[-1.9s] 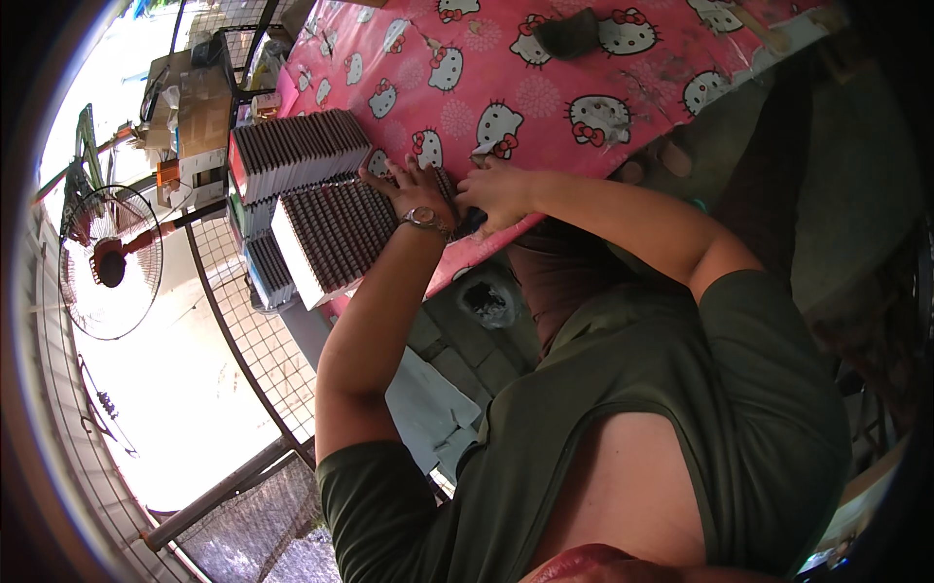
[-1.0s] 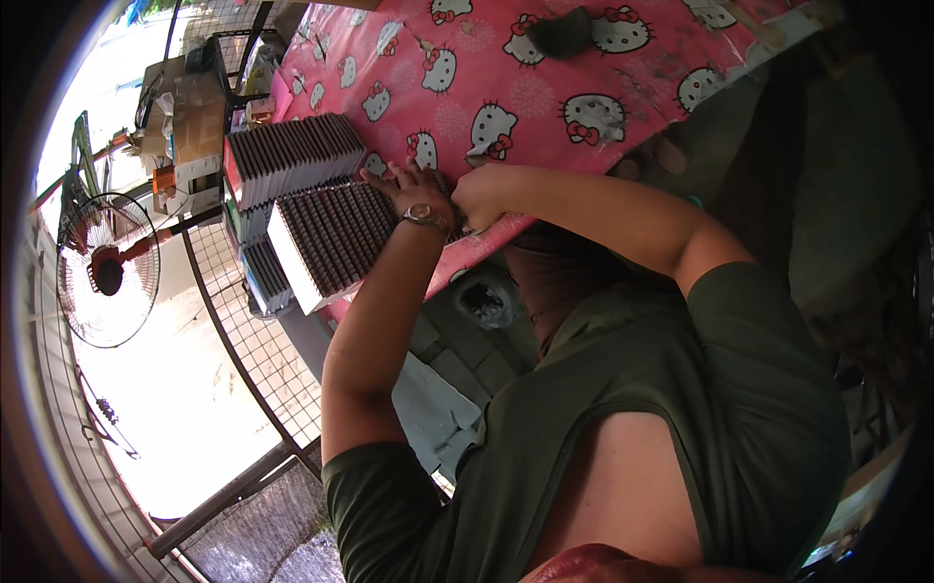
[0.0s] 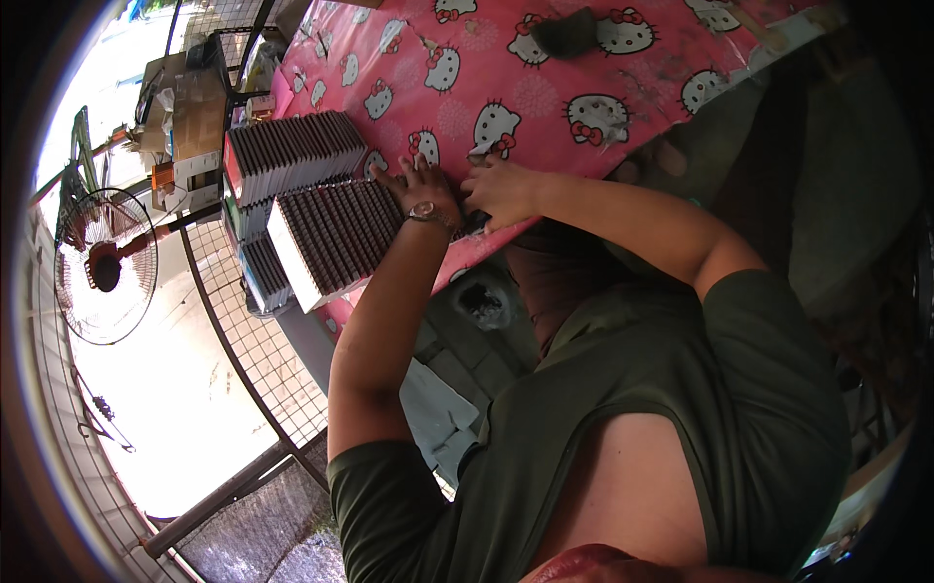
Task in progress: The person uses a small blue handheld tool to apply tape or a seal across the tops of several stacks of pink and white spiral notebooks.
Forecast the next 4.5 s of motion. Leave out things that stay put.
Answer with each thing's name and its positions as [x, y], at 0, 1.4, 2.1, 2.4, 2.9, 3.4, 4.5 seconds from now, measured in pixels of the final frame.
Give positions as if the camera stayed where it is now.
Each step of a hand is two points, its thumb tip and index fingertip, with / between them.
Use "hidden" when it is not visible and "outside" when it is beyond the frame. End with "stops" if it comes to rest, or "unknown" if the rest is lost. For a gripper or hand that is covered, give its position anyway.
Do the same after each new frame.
stack of pink spiral notebooks: [343, 236] [343, 236] [343, 236] [343, 236] [361, 236] [371, 218] [374, 206]
blue-handled cutting pliers: [474, 220] [474, 219] [476, 199] [477, 191] [496, 139] [496, 139] [476, 170]
left hand: [448, 207]/[430, 165] [456, 204]/[435, 165] [448, 210]/[433, 171] [274, 327]/[261, 308] [410, 262]/[421, 230] [369, 277]/[382, 243] [431, 271]/[461, 234]
right hand: [492, 234]/[476, 211] [490, 229]/[486, 209] [479, 232]/[477, 217] [481, 186]/[472, 167] [414, 192]/[412, 197] [446, 147]/[432, 124] [459, 142]/[455, 152]

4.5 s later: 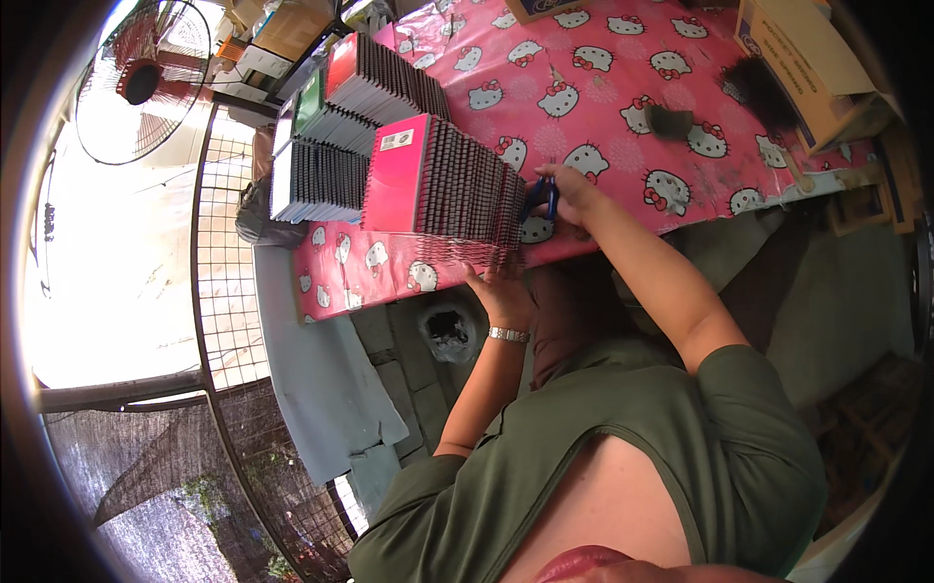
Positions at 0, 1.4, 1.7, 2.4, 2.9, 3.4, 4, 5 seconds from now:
blue-handled cutting pliers: [541, 195] [459, 208] [461, 207] [446, 223] [457, 217] [461, 225] [454, 228] [434, 203]
left hand: [459, 266]/[494, 248] [451, 247]/[437, 255] [444, 251]/[432, 257] [425, 253]/[421, 244] [430, 255]/[428, 246] [423, 257]/[427, 250] [430, 255]/[427, 253] [426, 258]/[432, 258]
right hand: [537, 167]/[527, 174] [497, 208]/[469, 182] [489, 205]/[461, 175] [471, 197]/[477, 192] [478, 196]/[459, 181] [478, 197]/[479, 192] [475, 200]/[477, 196] [453, 194]/[409, 185]

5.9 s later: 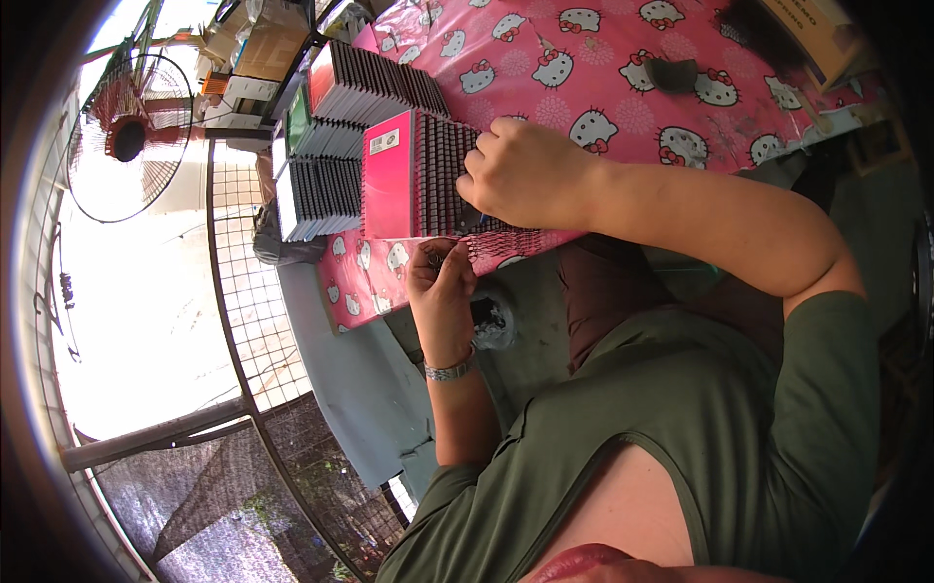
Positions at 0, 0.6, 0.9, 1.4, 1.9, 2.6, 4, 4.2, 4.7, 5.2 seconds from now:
blue-handled cutting pliers: [476, 217] [486, 213] [482, 216] [491, 214] [491, 219] [503, 212] [513, 217] [513, 215] [515, 215] [521, 216]
bunch of black spiral coil offcuts: [436, 258] [431, 260] [438, 256] [436, 259] [445, 257] [451, 253] [465, 253] [469, 251] stops
left hand: [458, 244]/[454, 247] [438, 252]/[444, 250] [459, 248]/[456, 243] [456, 249]/[455, 243] [462, 249]/[459, 242] [466, 252]/[463, 247] [485, 245]/[479, 245] [489, 242]/[482, 243] [492, 243]/[481, 243] [497, 245]/[487, 245]
right hand: [495, 186]/[494, 182] [502, 188]/[501, 184] [494, 188]/[493, 185] [502, 187]/[503, 182] [509, 196]/[515, 195] [510, 188]/[511, 184] [525, 195]/[526, 190] [526, 194]/[524, 188] [527, 193]/[527, 187] [531, 196]/[533, 192]

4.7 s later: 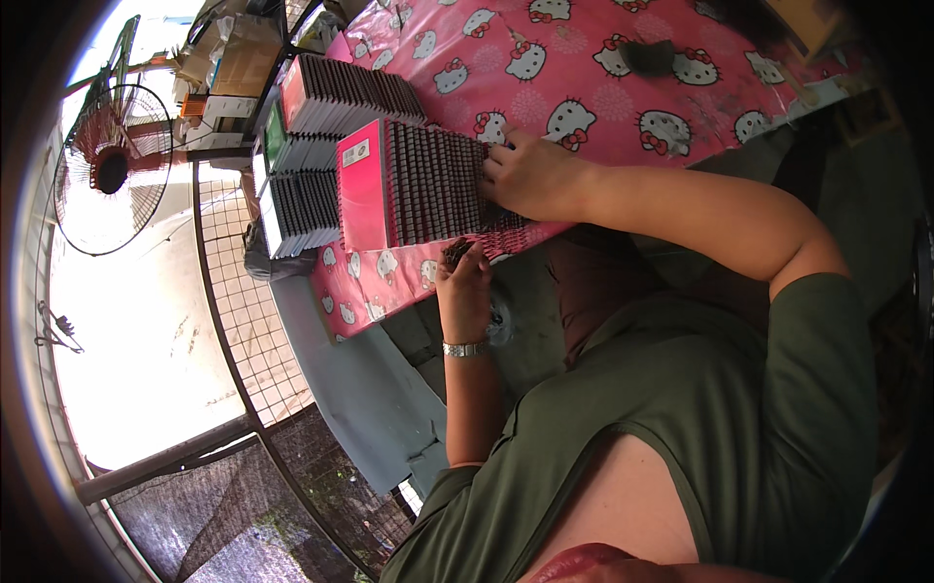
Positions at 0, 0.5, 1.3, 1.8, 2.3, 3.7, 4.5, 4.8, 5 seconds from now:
blue-handled cutting pliers: [496, 214] [502, 215] [503, 217] [510, 215] [516, 214] [515, 221] [529, 212] [518, 220] [526, 218]
bunch of black spiral coil offcuts: [455, 254] [461, 253] [465, 254] [465, 253] [470, 253] [479, 248] [477, 251] [487, 245] [485, 248]
left hand: [476, 244]/[465, 245] [481, 245]/[472, 246] [485, 244]/[478, 245] [481, 243]/[475, 242] [487, 243]/[478, 242] [504, 240]/[491, 242] [498, 245]/[489, 244] [506, 241]/[499, 242] [503, 243]/[497, 244]
right hand: [507, 191]/[507, 185] [511, 193]/[514, 189] [513, 197]/[513, 192] [517, 194]/[517, 192] [520, 194]/[517, 188] [529, 205]/[529, 203] [537, 197]/[535, 196] [536, 209]/[536, 208] [540, 201]/[539, 200]

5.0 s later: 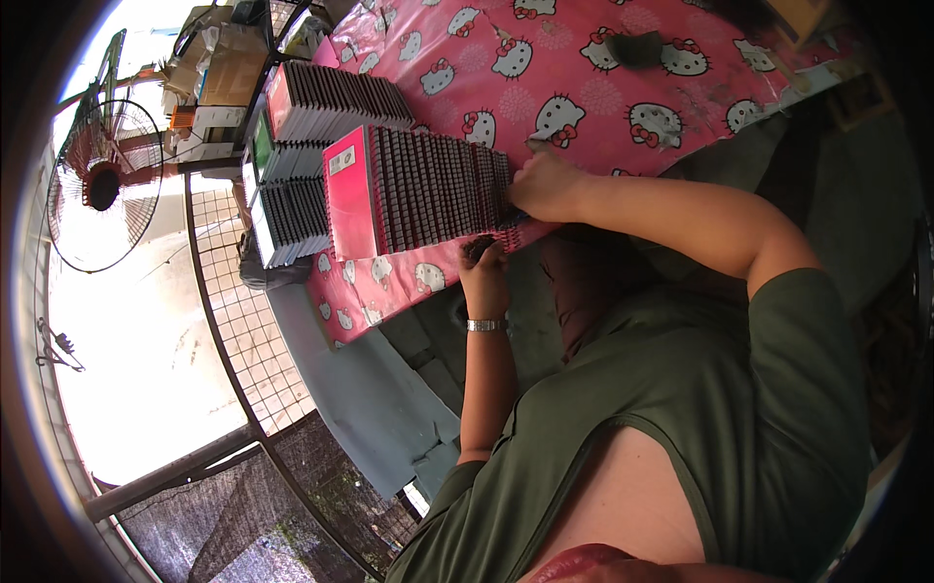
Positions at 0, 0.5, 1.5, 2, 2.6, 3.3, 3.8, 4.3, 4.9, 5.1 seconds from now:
bunch of black spiral coil offcuts: [477, 249] [480, 251] [488, 244] [488, 245] [491, 243] [494, 242] [496, 242] [499, 241] stops
left hand: [495, 244]/[488, 246] [500, 244]/[491, 244] [506, 239]/[496, 240] [509, 239]/[493, 236] [513, 238]/[495, 234] [511, 234]/[486, 232] [512, 237]/[494, 233] stops

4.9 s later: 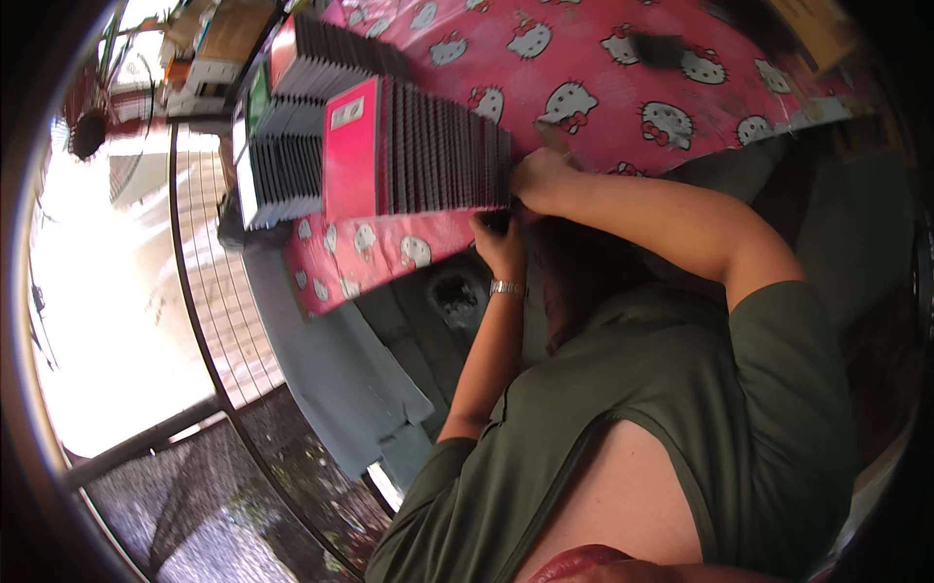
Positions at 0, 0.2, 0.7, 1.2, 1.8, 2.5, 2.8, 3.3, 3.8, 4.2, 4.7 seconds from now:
blue-handled cutting pliers: [522, 199] [522, 199] [586, 183] [595, 158] [455, 193] [464, 202] [464, 200] [467, 193] [475, 192] [484, 191] [488, 193]
left hand: [514, 214]/[490, 210] [514, 217]/[493, 213] [426, 312]/[425, 307] [356, 288]/[336, 299] [414, 172]/[389, 140] [418, 189]/[389, 138] [416, 191]/[387, 137] [413, 194]/[388, 133] [425, 192]/[391, 130] [427, 191]/[390, 129] [432, 192]/[386, 124]
right hand: [533, 191]/[531, 185] [541, 186]/[538, 180] [592, 188]/[578, 161] [597, 170]/[594, 140] [464, 221]/[444, 173] [468, 226]/[462, 185] [467, 229]/[460, 189] [474, 219]/[461, 178] [479, 211]/[471, 173] [481, 216]/[474, 183] [488, 213]/[482, 178]

